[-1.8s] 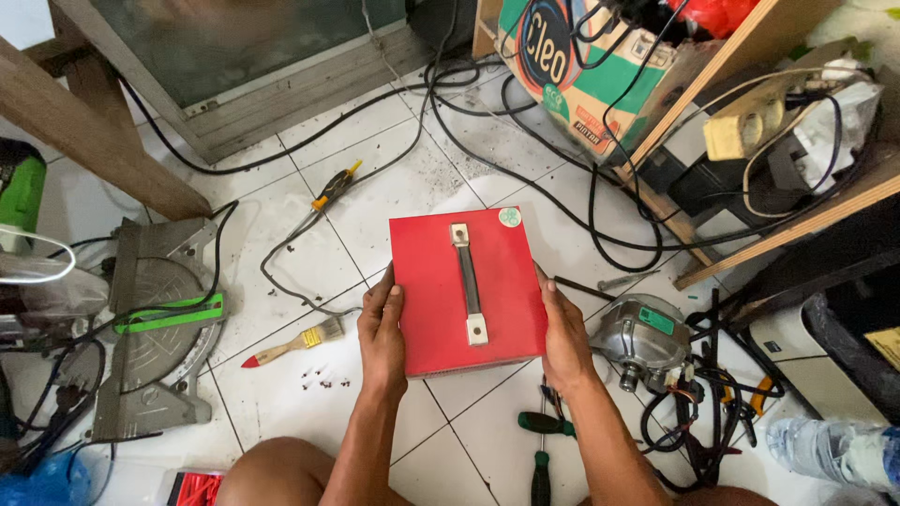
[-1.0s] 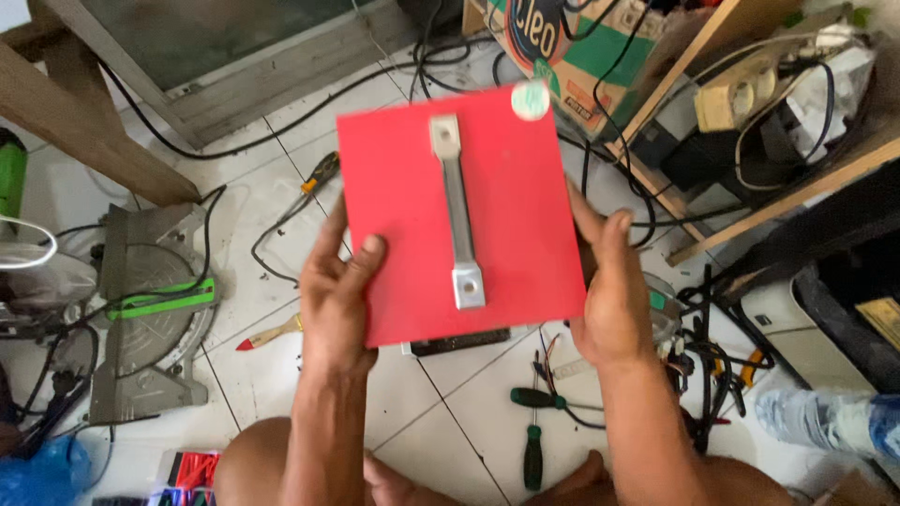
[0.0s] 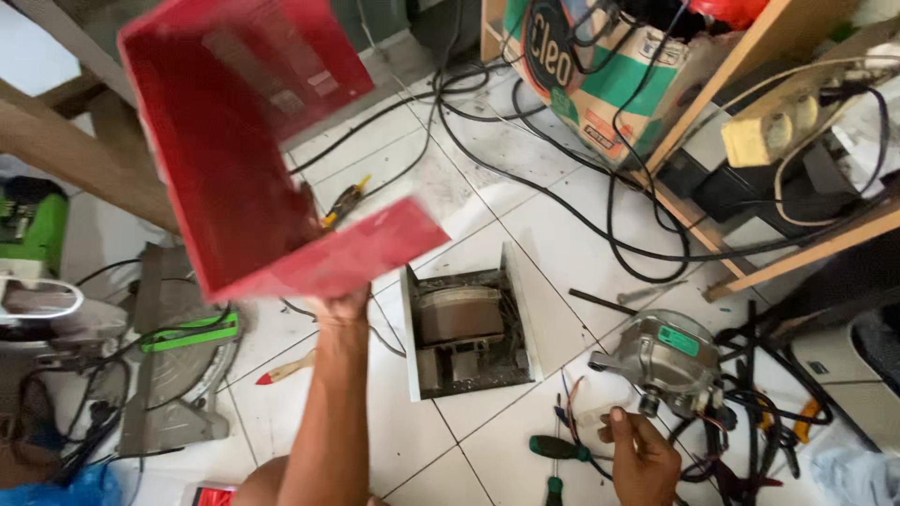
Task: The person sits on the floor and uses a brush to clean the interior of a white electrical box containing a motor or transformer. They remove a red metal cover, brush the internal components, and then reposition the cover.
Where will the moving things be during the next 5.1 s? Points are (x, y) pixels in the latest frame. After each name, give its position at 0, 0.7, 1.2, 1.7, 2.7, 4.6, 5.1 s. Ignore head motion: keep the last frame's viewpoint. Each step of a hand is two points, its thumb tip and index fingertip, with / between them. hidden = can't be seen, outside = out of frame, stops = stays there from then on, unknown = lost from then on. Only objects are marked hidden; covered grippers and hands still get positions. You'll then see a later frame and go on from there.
red metal cover with handle: (260, 155) (250, 259) (240, 180) (293, 175) (386, 142) (333, 185) (333, 185)
left hand: (293, 281)/(331, 232) (348, 330)/(348, 327) (307, 240)/(316, 241) (334, 252)/(357, 238) (328, 189)/(351, 167) (323, 254)/(288, 247) (504, 437)/(464, 383)
right hand: (617, 410)/(603, 423) (616, 415)/(604, 427) (616, 416)/(601, 428) (615, 409)/(602, 424) (610, 413)/(598, 429) (616, 421)/(600, 427) (799, 488)/(816, 481)

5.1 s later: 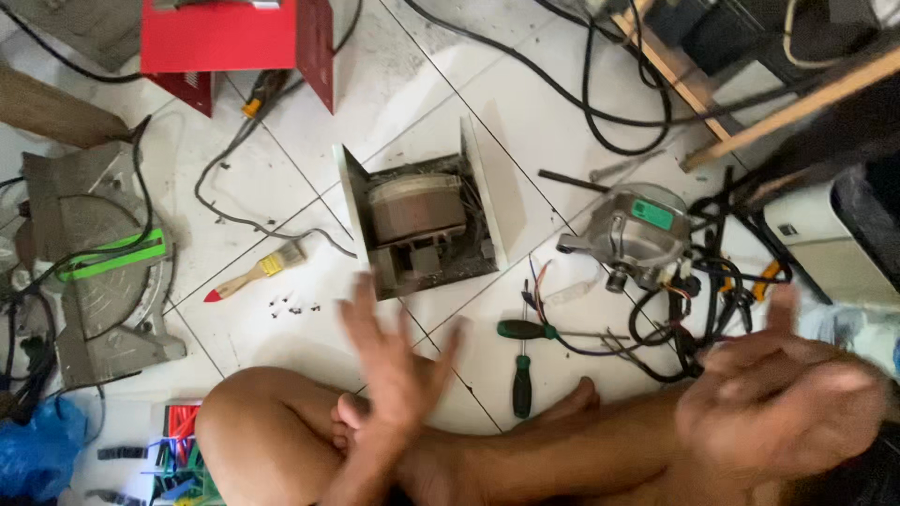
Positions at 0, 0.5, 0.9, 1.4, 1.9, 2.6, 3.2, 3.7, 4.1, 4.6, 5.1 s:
paintbrush with red-tipped handle: (259, 271) (259, 271) (259, 271) (259, 271) (260, 276) (211, 264) (406, 318) (397, 294) (364, 268) (343, 223) (338, 175)
left hand: (467, 329)/(418, 280) (419, 307)/(361, 270) (393, 296)/(370, 300) (403, 294)/(381, 281) (281, 285)/(269, 255) (207, 286)/(206, 283) (426, 362)/(406, 321) (382, 320)/(342, 286) (401, 309)/(359, 275) (395, 299)/(360, 272) (391, 294)/(354, 267)
right hand: (767, 349)/(793, 342) (569, 314)/(583, 323) (550, 317)/(559, 326) (531, 329)/(540, 329) (533, 322)/(540, 332) (533, 325)/(539, 326) (438, 332)/(441, 319) (423, 284)/(421, 281) (385, 262)/(394, 275) (372, 208)/(391, 219) (352, 187)/(383, 197)

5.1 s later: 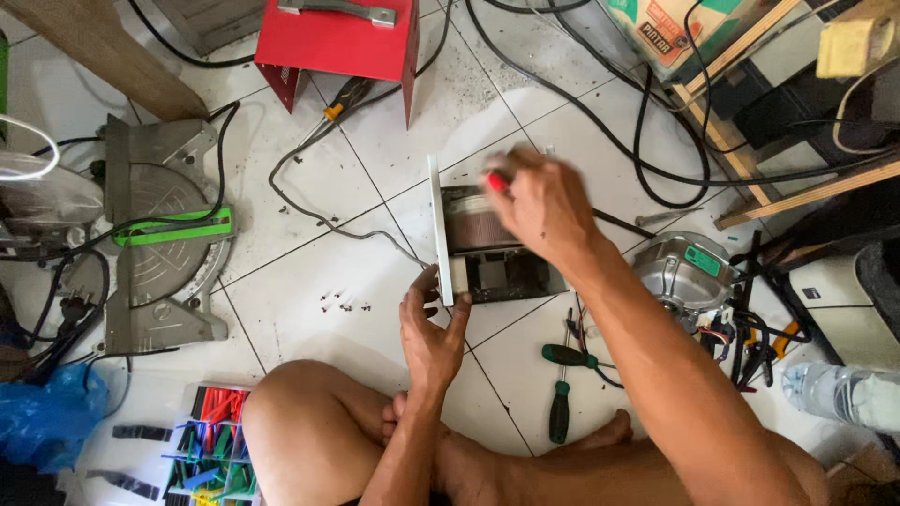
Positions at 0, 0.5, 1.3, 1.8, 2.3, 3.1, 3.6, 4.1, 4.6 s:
white box base with transformer: (489, 239) (497, 241) (503, 205) stops
paintbrush with red-tipped handle: (499, 174) (537, 162) (565, 123) (557, 149) (522, 156) (530, 127) (539, 157) (552, 215) (551, 258)
left hand: (468, 297)/(432, 268) (455, 232)/(427, 199) (475, 178)/(430, 158) (476, 178)/(430, 158) (462, 170)/(430, 158) stops
right hand: (471, 190)/(492, 204) (524, 158)/(533, 169) (547, 130)/(549, 140) (537, 156)/(554, 165) (518, 154)/(520, 165) (517, 129)/(540, 137) (532, 157)/(549, 179) (554, 229)/(554, 212) (542, 267)/(543, 258)

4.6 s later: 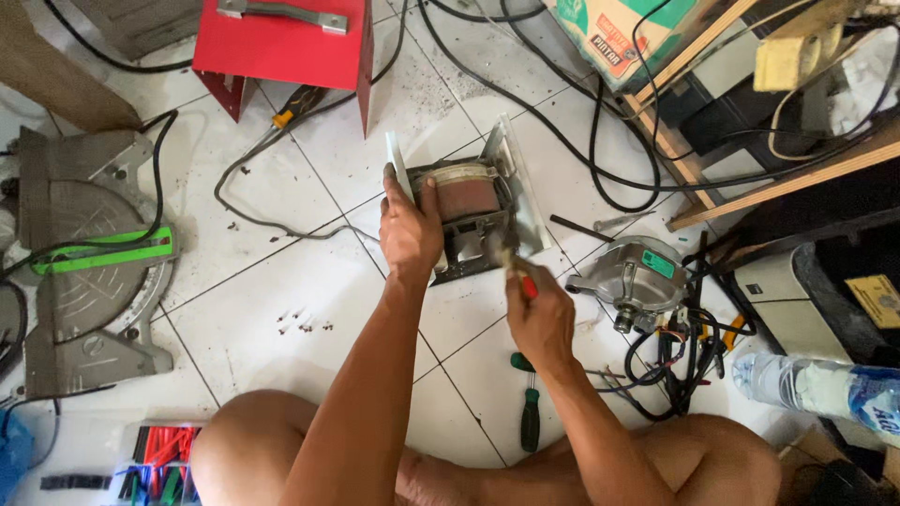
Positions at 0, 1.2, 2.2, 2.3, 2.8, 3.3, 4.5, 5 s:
paintbrush with red-tipped handle: (516, 266) (498, 286) (456, 306) (478, 289) (458, 300) (470, 291) (464, 301) (464, 306)
right hand: (508, 274)/(509, 265) (487, 305)/(488, 292) (460, 307)/(455, 295) (466, 302)/(460, 289) (452, 305)/(450, 294) (463, 306)/(451, 298) (456, 307)/(448, 297) (455, 309)/(447, 299)

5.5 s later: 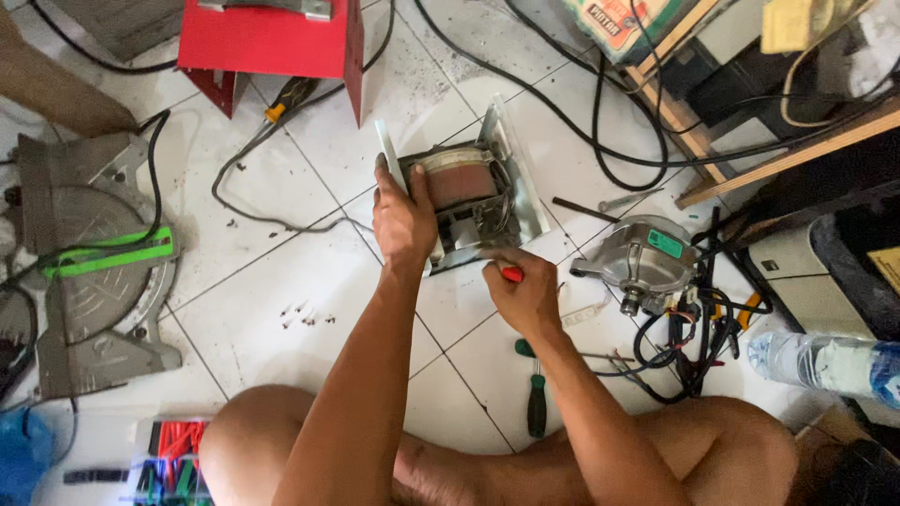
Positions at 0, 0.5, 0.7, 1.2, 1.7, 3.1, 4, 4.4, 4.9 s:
paintbrush with red-tipped handle: (495, 263) (474, 254) (493, 264) (502, 275) (509, 263) (509, 261) (505, 262) (522, 237) (501, 250)
right hand: (493, 268)/(485, 263) (468, 263)/(463, 264) (480, 266)/(484, 271) (492, 279)/(485, 266) (495, 272)/(492, 259) (496, 279)/(485, 269) (501, 263)/(493, 253) (510, 249)/(502, 238) (491, 258)/(483, 245)

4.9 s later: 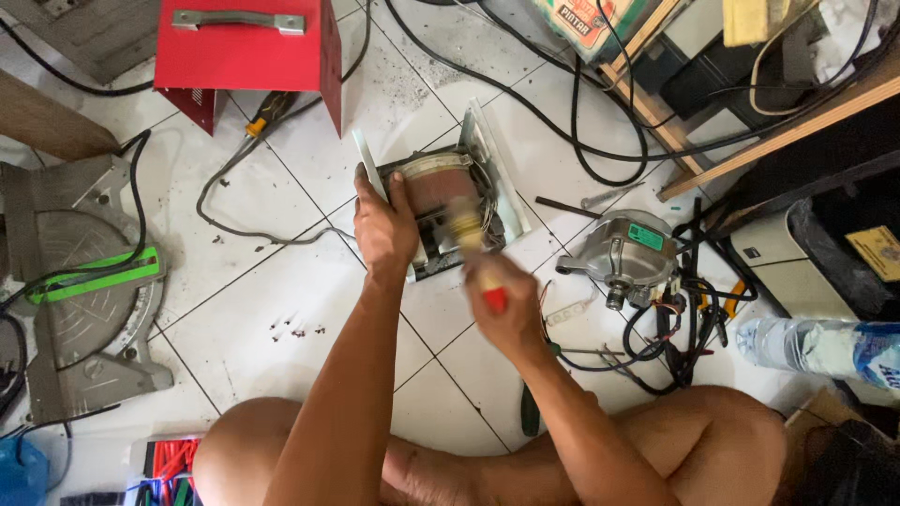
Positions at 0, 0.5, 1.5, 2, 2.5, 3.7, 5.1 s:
paintbrush with red-tipped handle: (478, 256) (493, 237) (466, 211) (434, 229) (488, 221) (504, 177) (510, 180)
left hand: (394, 174)/(363, 168) (394, 174)/(362, 168) (380, 171)/(364, 168) (374, 170)/(364, 168) (426, 181)/(362, 169) (418, 177)/(363, 171) (417, 178)/(362, 171)
right hand: (469, 264)/(460, 253) (474, 258)/(467, 246) (440, 225)/(432, 206) (429, 229)/(419, 212) (481, 219)/(474, 205) (503, 153)/(502, 186) (504, 161)/(508, 185)

